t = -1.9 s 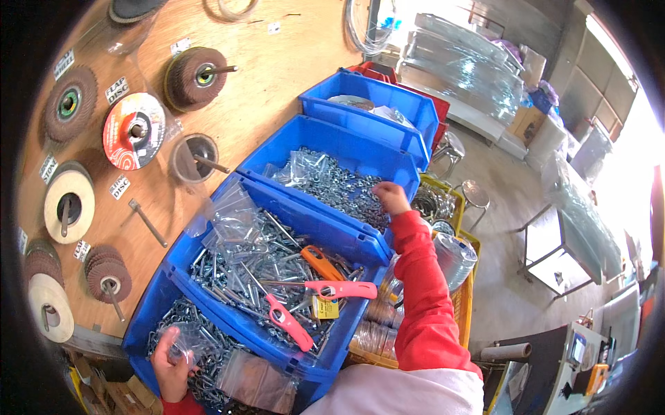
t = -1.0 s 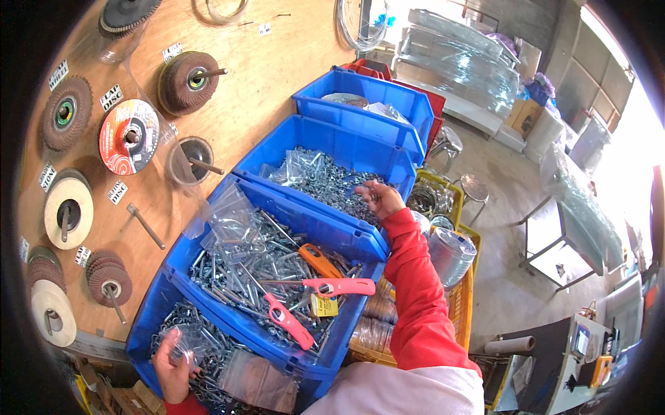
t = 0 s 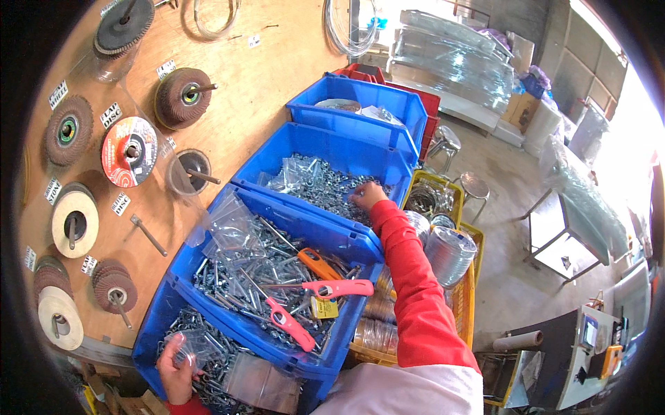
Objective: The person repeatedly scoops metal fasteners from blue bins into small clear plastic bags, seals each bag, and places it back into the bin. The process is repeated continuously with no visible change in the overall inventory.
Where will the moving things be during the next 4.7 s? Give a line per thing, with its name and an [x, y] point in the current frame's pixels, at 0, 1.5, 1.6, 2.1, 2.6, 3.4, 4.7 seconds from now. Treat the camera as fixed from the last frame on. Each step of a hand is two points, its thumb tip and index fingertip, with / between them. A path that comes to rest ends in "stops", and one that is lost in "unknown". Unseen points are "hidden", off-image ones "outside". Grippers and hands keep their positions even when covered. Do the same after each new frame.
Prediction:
small clear zip bag: [194, 351] [205, 337] [207, 336] [208, 337] [208, 339] [217, 372] [228, 372]
left hand: [190, 358]/[178, 336] [212, 350]/[206, 330] [215, 349]/[208, 332] [218, 350]/[209, 335] [216, 352]/[204, 330] [254, 402]/[235, 375] [258, 399]/[249, 379]
right hand: [350, 197]/[358, 195] [165, 327]/[164, 319] [165, 326]/[163, 320] [166, 336]/[167, 330] [179, 333]/[172, 329] [205, 305]/[204, 304] [216, 322]/[215, 318]

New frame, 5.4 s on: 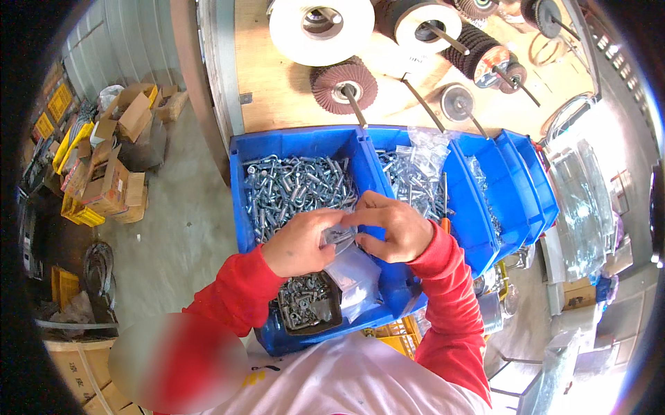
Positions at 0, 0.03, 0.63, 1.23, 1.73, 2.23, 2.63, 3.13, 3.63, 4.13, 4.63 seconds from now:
small clear zip bag: [340, 234] [339, 234] [335, 212] [333, 208] [362, 249] [360, 270] [392, 284] [434, 165] [429, 151] stops
stack of empty clear bags: [356, 280] [356, 280] [356, 280] [356, 280] [356, 280] [356, 280] [356, 280] [356, 280] [351, 278] [365, 288] [370, 288]
left hand: [334, 248]/[351, 218] [334, 247]/[352, 216] [310, 214]/[308, 212] [317, 203]/[316, 201] [347, 243]/[336, 238] [367, 261]/[365, 257] [391, 274]/[382, 267] [448, 143]/[433, 140] [332, 255]/[321, 248] [355, 288]/[349, 287] [353, 294]/[353, 288]
right hand: [362, 240]/[349, 227] [362, 242]/[349, 228] [365, 208]/[363, 201] [360, 197]/[361, 185] [396, 226]/[395, 227] [390, 258]/[395, 258] [434, 275]/[438, 276] [466, 162]/[461, 169] [426, 262]/[427, 259] [361, 297]/[386, 272] [379, 297]/[393, 279]

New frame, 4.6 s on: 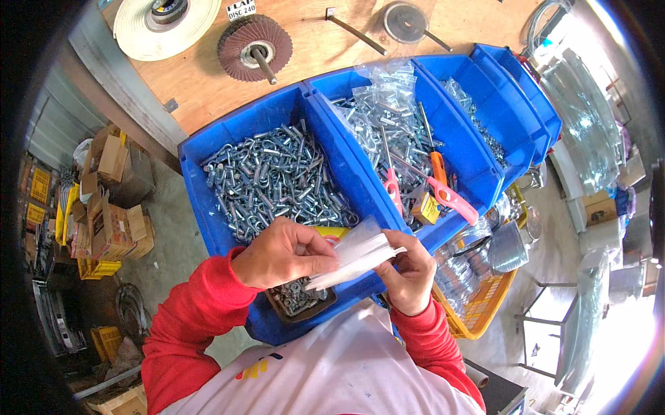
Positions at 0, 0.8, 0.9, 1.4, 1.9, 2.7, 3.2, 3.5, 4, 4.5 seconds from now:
small clear zip bag: hidden [352, 230] [347, 233] [245, 189] [312, 212] [298, 203] [304, 207] [293, 210] [284, 193] [259, 206]
stack of empty clear bags: [353, 257] [353, 295] [351, 295] [371, 249] [356, 255] [334, 263] stops
left hand: [334, 268]/[335, 261] [350, 283]/[347, 271] [348, 280]/[344, 271] [215, 170]/[232, 174] [315, 262]/[298, 265] [319, 247]/[306, 247] [323, 249]/[315, 255] [299, 247]/[294, 252] [280, 241]/[277, 236] [254, 236]/[263, 217]
right hand: [368, 263]/[380, 239] [370, 299]/[374, 282] [368, 298]/[371, 282] [401, 241]/[408, 226] [306, 262]/[326, 262] [323, 243]/[339, 246] [335, 244]/[339, 243] [322, 244]/[321, 245] [313, 209]/[316, 217] [293, 212]/[278, 203]

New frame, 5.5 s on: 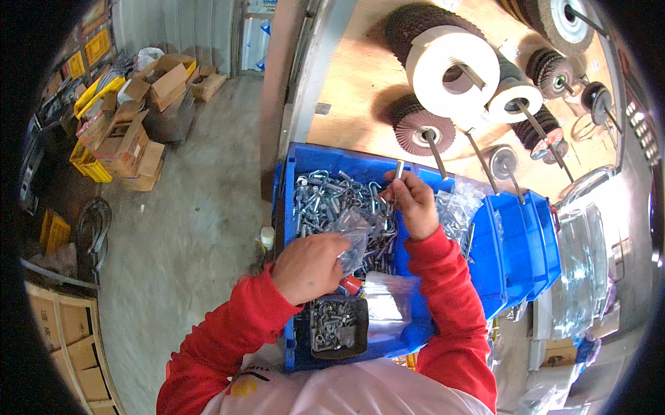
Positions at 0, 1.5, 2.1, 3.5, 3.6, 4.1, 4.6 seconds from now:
small clear zip bag: [351, 237] [356, 255] [360, 261] [368, 236] [372, 235] [370, 239] [366, 238]
pink utility lighter: [438, 282] [438, 282] [438, 282] [438, 282] [438, 282] [427, 277] [459, 258]
pink utility lighter: [465, 304] [465, 304] [465, 304] [465, 304] [465, 304] [446, 318] [461, 338]
orange utility lighter: [463, 278] [463, 278] [463, 278] [463, 278] [463, 278] [463, 278] [466, 311]
metal hook bolts: [396, 178] [389, 222] [366, 227] hidden hidden hidden hidden
left hand: [335, 263]/[343, 251] [354, 275]/[353, 248] [359, 263]/[360, 247] [356, 231]/[367, 221] [361, 231]/[372, 218] [358, 246]/[371, 235] [353, 241]/[362, 231]
right hand: [396, 181]/[387, 179] [381, 231]/[379, 220] [362, 238]/[360, 230] [483, 246]/[479, 248] [475, 245]/[471, 245] [409, 290]/[436, 267] [447, 268]/[456, 264]

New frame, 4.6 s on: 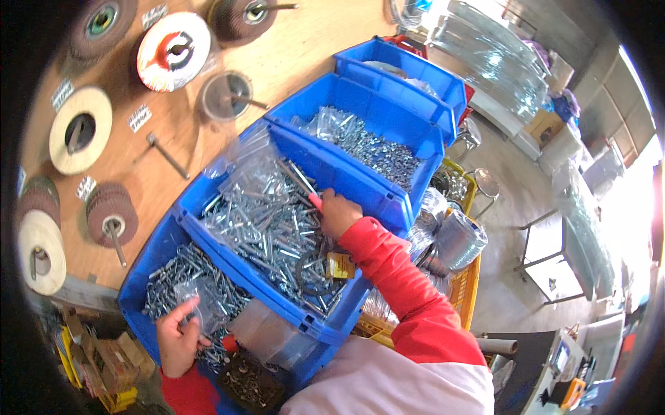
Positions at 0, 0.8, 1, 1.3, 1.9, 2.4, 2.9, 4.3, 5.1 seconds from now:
small clear zip bag: [203, 304] [190, 304] [194, 301] [200, 305] [202, 305] [202, 304] [201, 306] [222, 302] [217, 305]
pink utility lighter: [316, 201] [442, 284] [417, 305] [411, 310] hidden hidden hidden hidden hidden
pink utility lighter: [403, 264] [456, 256] [424, 273] [412, 289] hidden hidden hidden hidden hidden
orange utility lighter: [376, 243] [429, 274] [407, 292] stops
small yellow box: [340, 266] [340, 266] [340, 266] [340, 266] [348, 228] [342, 227] stops
flat black ring: [315, 276] [315, 276] [315, 276] [315, 276] [315, 276] [315, 276] [342, 238] [341, 225] [341, 225]
left hand: [194, 321]/[196, 302] [176, 317]/[178, 300] [179, 314]/[180, 297] [193, 324]/[193, 306] [196, 322]/[197, 303] [197, 321]/[197, 304] [195, 321]/[195, 304] [230, 319]/[219, 288] [207, 324]/[195, 293]
right hand: [324, 215]/[330, 200] [438, 256]/[446, 251] [412, 277]/[422, 271] [422, 254]/[424, 249] [349, 243]/[342, 225] [338, 275]/[329, 245] [346, 247]/[340, 222] [207, 305]/[207, 298] [371, 171]/[368, 167]

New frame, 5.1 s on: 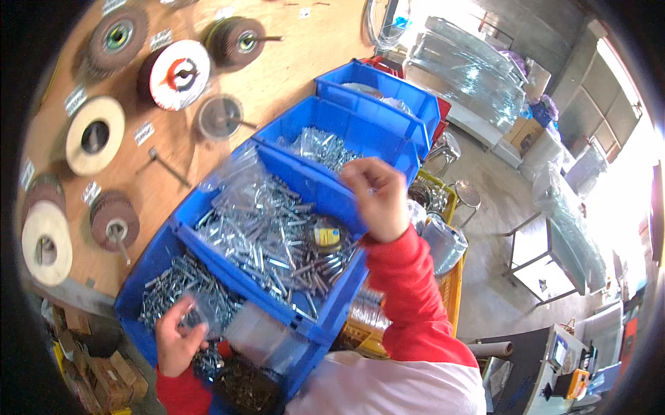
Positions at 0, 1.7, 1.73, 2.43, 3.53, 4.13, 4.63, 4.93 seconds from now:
small clear zip bag: [211, 311] [200, 315] [200, 315] [210, 305] [208, 303] [203, 304] [208, 305] [197, 315]
left hand: [202, 329]/[190, 300] [189, 323]/[177, 300] [189, 324]/[177, 300] [209, 322]/[210, 293] [213, 322]/[208, 296] [206, 322]/[205, 290] [213, 333]/[206, 331] [175, 323]/[175, 321]
right hand: [348, 181]/[345, 178] [364, 186]/[372, 184] [363, 188]/[371, 186] [232, 277]/[231, 269] [158, 273]/[153, 288] [196, 289]/[181, 288] [215, 288]/[209, 280] [210, 291]/[209, 284]

